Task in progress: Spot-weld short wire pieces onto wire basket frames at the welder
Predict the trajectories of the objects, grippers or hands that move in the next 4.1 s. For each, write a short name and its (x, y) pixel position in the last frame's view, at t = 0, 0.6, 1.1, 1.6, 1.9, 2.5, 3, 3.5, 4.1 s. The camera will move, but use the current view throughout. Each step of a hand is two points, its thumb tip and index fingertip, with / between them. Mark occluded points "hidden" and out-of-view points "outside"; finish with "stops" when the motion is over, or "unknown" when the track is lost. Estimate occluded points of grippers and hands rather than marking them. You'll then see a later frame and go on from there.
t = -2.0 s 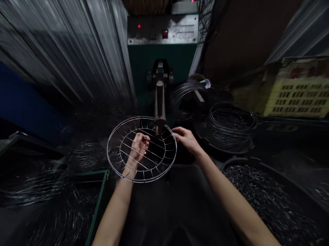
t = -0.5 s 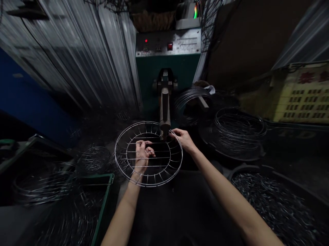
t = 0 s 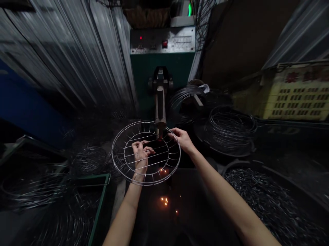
left hand: (142, 143)/(141, 144) (140, 142)/(139, 143) (142, 144)/(138, 145) (141, 143)/(137, 145) (143, 145)/(139, 146) (145, 145)/(138, 145) (141, 141)/(151, 142) stops

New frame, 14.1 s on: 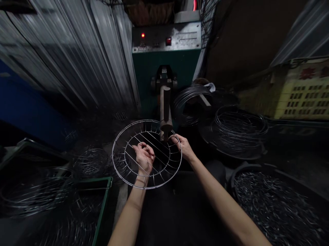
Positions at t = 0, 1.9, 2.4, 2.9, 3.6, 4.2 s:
round wire basket frame: (147, 154) (143, 161) (145, 164) (144, 164) (146, 162) (145, 158)
left hand: (132, 145)/(145, 145) (130, 152)/(147, 151) (130, 154)/(146, 155) (131, 154)/(146, 154) (133, 151)/(146, 152) (133, 148)/(146, 149)

